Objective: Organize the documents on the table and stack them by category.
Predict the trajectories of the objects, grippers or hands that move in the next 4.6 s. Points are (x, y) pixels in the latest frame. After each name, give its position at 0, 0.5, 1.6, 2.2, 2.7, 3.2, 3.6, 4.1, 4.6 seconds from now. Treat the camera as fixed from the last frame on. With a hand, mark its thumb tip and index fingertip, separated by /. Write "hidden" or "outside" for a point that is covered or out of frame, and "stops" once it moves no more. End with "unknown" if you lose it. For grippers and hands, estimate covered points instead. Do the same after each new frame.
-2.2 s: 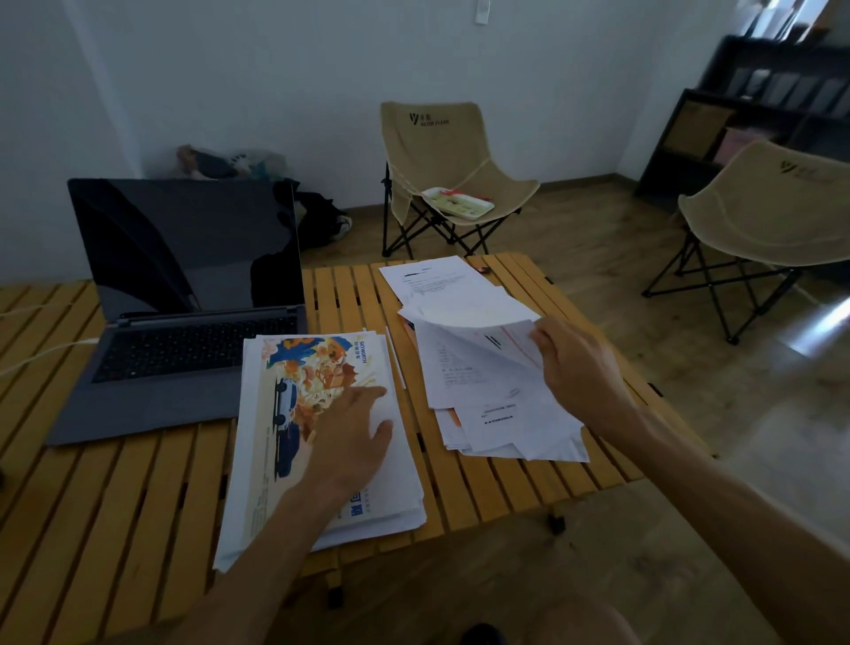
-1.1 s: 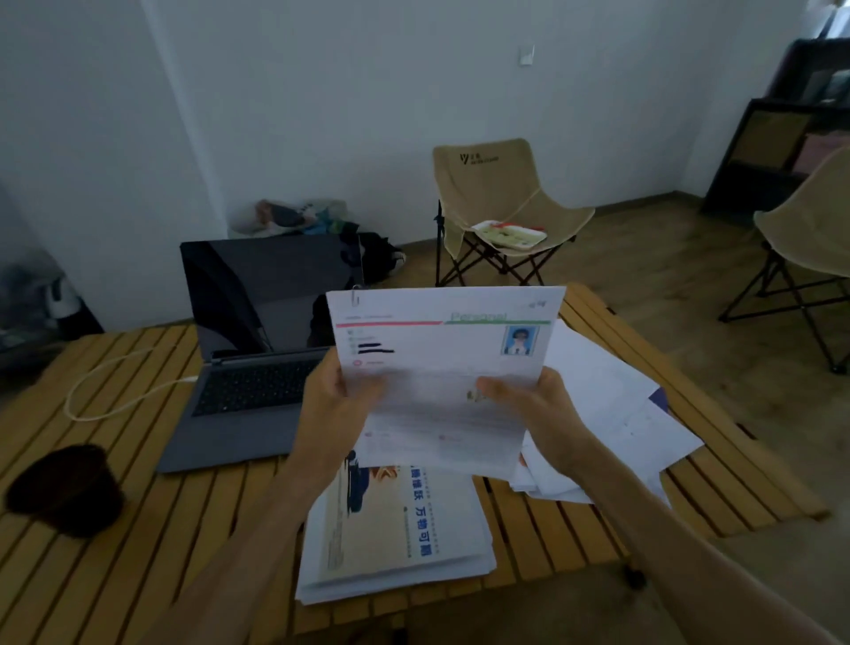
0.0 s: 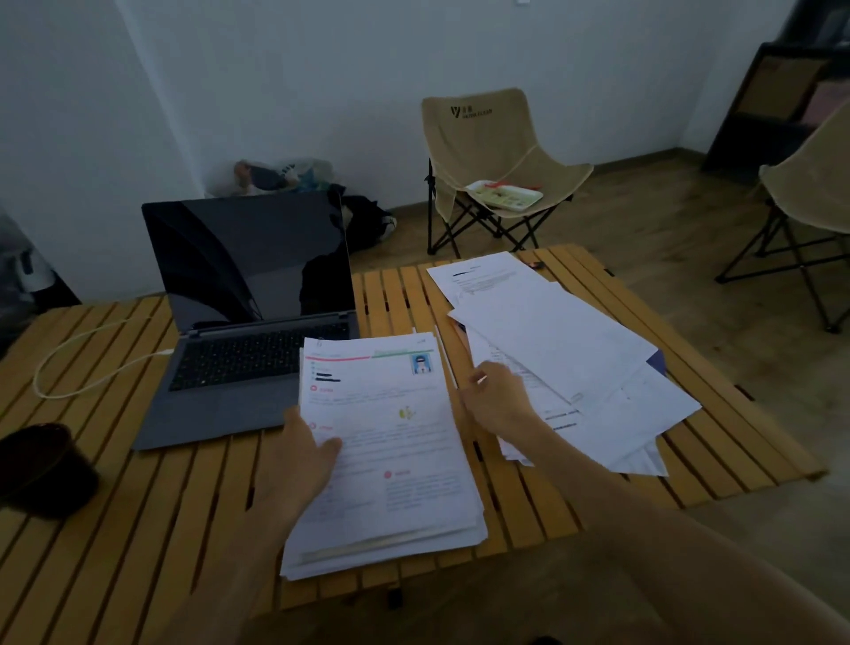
sheet with printed blank table: (551, 332) (551, 332) (551, 332) (565, 325) (565, 326) (576, 333) (579, 329) (642, 295) (363, 415)
left hand: (336, 434)/(314, 412) (339, 437)/(308, 418) (539, 371)/(533, 369) (560, 363)/(570, 364) (575, 391)/(559, 379) (545, 368)/(546, 366) (553, 376)/(574, 356) (601, 286)/(592, 281) (291, 300)/(297, 316)
right hand: (468, 387)/(470, 378) (584, 381)/(631, 367) (602, 402)/(617, 380) (604, 401)/(611, 380) (606, 403)/(605, 381) (607, 404)/(607, 386) (607, 405)/(604, 390) (602, 381)/(650, 357) (449, 430)/(441, 438)

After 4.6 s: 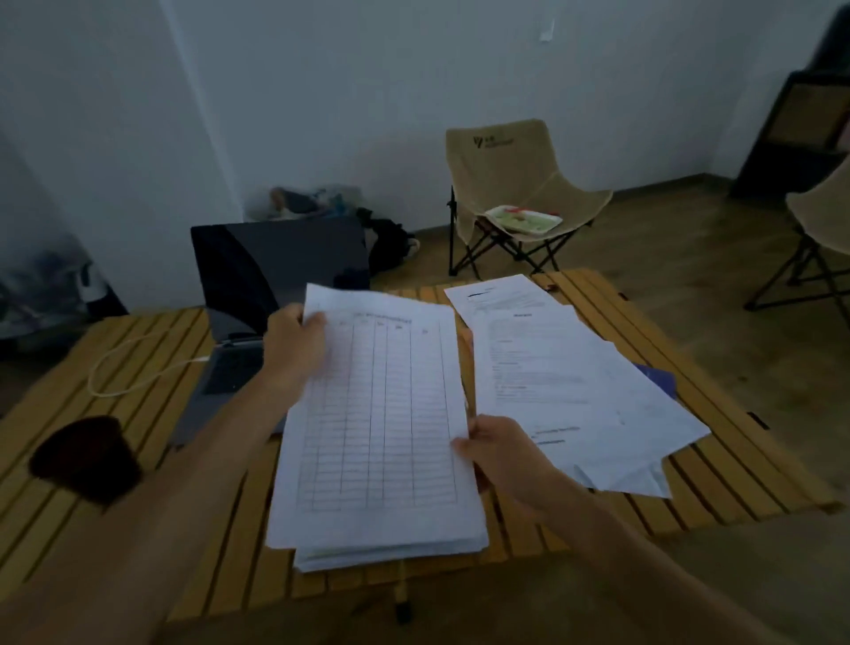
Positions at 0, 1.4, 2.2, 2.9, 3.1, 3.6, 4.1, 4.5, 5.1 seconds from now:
sheet with printed blank table: (376, 419) (294, 470) stops
paper-clipped employment certificate packet: (538, 367) (546, 363) (482, 424) (470, 439) (466, 445) (423, 467) (433, 461) (440, 459) (450, 465)
left hand: (318, 314)/(322, 329) (510, 375)/(510, 365) (404, 378)/(408, 368) (383, 310)/(387, 305) (382, 317)/(385, 322) (339, 352)/(343, 351) (348, 349)/(348, 349) (353, 352)/(355, 354) (338, 362)/(350, 363)
right hand: (456, 440)/(449, 448) (537, 420)/(555, 390) (533, 427)/(518, 412) (520, 434)/(504, 423) (517, 439)/(499, 427) (474, 451)/(456, 443) (483, 450)/(466, 439) (489, 450)/(477, 441) (504, 450)/(493, 447)

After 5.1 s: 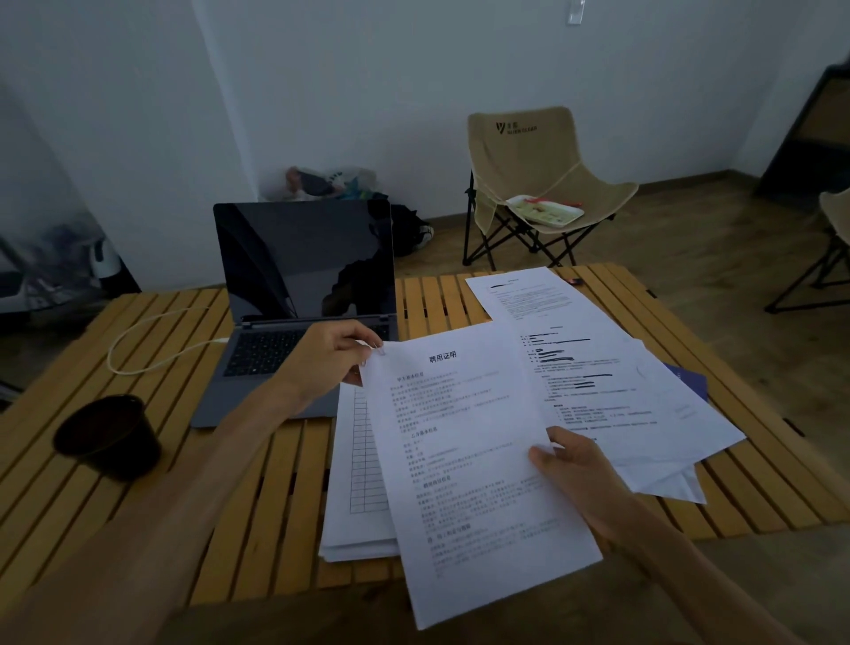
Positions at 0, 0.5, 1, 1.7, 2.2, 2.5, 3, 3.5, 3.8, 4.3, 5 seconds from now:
paper-clipped employment certificate packet: (471, 459) (475, 457) (481, 476) (465, 475) (456, 469) (469, 478) (490, 493) (495, 455) (501, 462) (500, 462) (470, 405)
left hand: (367, 350)/(379, 352) (378, 369)/(387, 368) (400, 371)/(405, 377) (392, 365)/(395, 363) (382, 349)/(388, 351) (371, 346)/(388, 362) (343, 359)/(361, 362) (372, 394)/(375, 384) (381, 344)/(365, 311) (414, 360)/(422, 333) (325, 340)/(320, 336)
right hand: (534, 447)/(522, 443) (538, 446)/(528, 439) (503, 357)/(517, 320) (493, 358)/(494, 337) (492, 426)/(478, 409) (494, 433)/(485, 422) (515, 450)/(501, 435) (529, 414)/(514, 394) (533, 419)/(517, 396) (531, 417)/(514, 396) (512, 378)/(504, 376)

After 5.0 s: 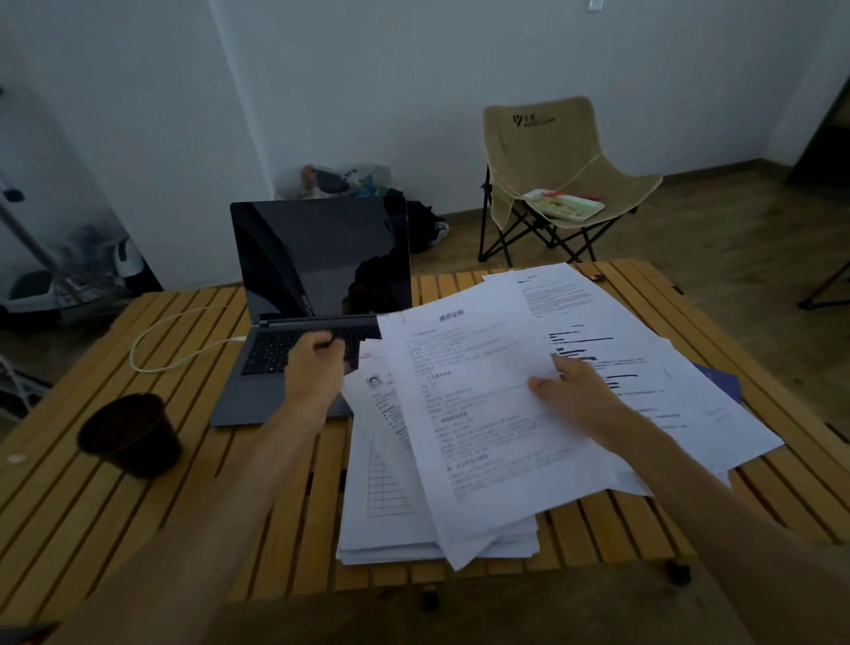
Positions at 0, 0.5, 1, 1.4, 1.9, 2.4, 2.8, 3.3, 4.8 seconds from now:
paper-clipped employment certificate packet: (489, 406) (466, 419) (459, 403) (450, 346) (438, 350) (435, 436) stops
left hand: (341, 339)/(336, 335) (352, 362)/(357, 370) (394, 368)/(399, 339) (382, 356)/(378, 322) (379, 380)/(372, 365) (386, 444)/(370, 422) (510, 402)/(503, 367) (554, 345)/(534, 327) (533, 305)/(531, 304)
right hand: (533, 379)/(524, 377) (512, 390)/(505, 377) (501, 391)/(504, 367) (490, 390)/(486, 363) (491, 391)/(489, 370) (481, 442)/(490, 426) (597, 396)/(602, 392) (634, 403)/(661, 378) (631, 404)/(658, 376)

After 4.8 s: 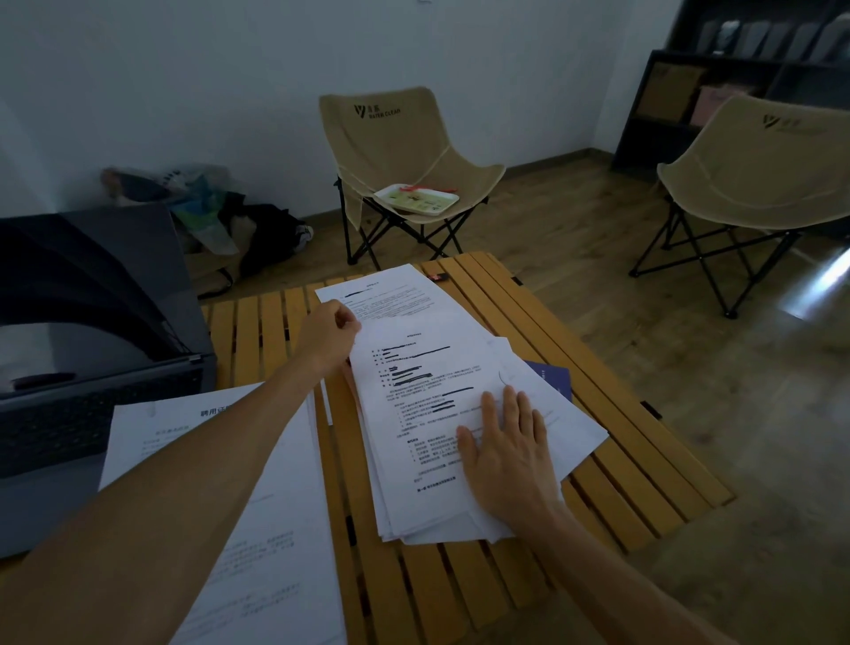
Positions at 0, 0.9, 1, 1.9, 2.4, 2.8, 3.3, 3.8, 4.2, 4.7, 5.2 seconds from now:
document with blacked-out lines: (436, 410) (451, 389) (440, 374) (201, 515) (188, 560) (189, 538) stops
letter with round stamp: (382, 295) (382, 295) (382, 295) (382, 295) (382, 295) (382, 295) (390, 322) (390, 329) (384, 370) (435, 428) (349, 450)
left hand: (357, 323)/(355, 322) (352, 286)/(353, 305) (333, 269)/(349, 286) (110, 524)/(111, 492) (115, 577)/(96, 601) (296, 437)/(288, 426) (384, 377)/(372, 367) (360, 384)/(365, 380) (371, 445)/(366, 437) (375, 460)/(366, 461) (251, 444)/(266, 414)
right hand: (462, 426)/(490, 385) (497, 359)/(488, 354) (503, 352)/(489, 350) (311, 482)/(303, 465) (297, 522)/(317, 498) (405, 433)/(411, 423) (441, 427)/(446, 406) (440, 427)/(443, 404) (476, 422)/(462, 415) (526, 460)/(532, 461) (423, 559)/(410, 517)

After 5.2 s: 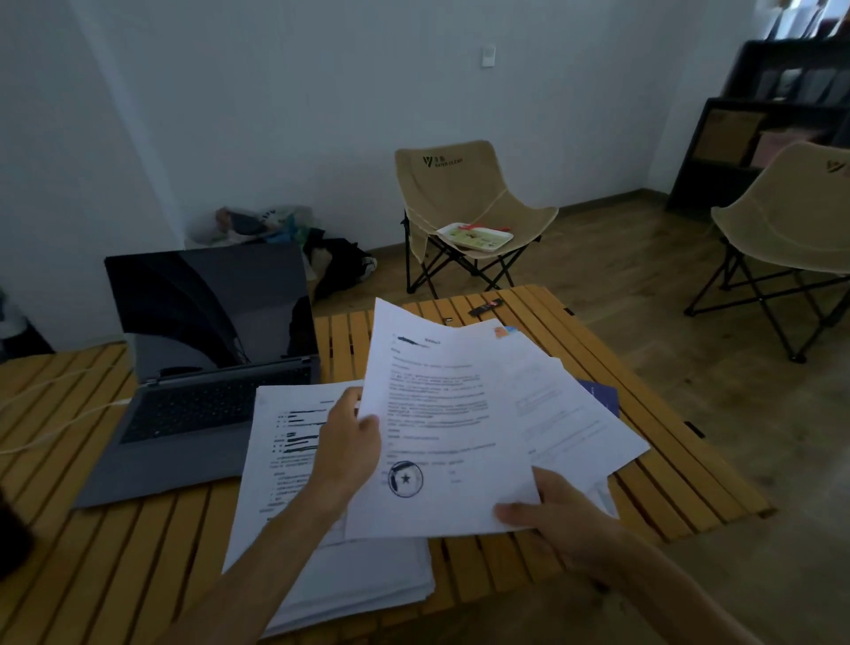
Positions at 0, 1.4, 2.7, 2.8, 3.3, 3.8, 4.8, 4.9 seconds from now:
letter with round stamp: (441, 426) (328, 483) (328, 483) (328, 483) (328, 483) hidden hidden hidden
paper-clipped text document: (560, 412) (560, 412) (544, 389) (546, 395) (435, 375) (325, 492) (334, 484) (337, 484)
left hand: (369, 415)/(379, 395) (452, 386)/(451, 380) (471, 351)/(463, 336) (474, 362)/(472, 355) (343, 328)/(349, 336) (281, 448)/(265, 408) (276, 497)/(266, 461) (276, 497)/(259, 460)
right hand: (496, 510)/(485, 481) (500, 456)/(510, 418) (500, 458)/(508, 421) (500, 458)/(508, 421) (524, 394)/(528, 398) (407, 493)/(400, 493) (448, 440)/(457, 435) (473, 442)/(489, 422)

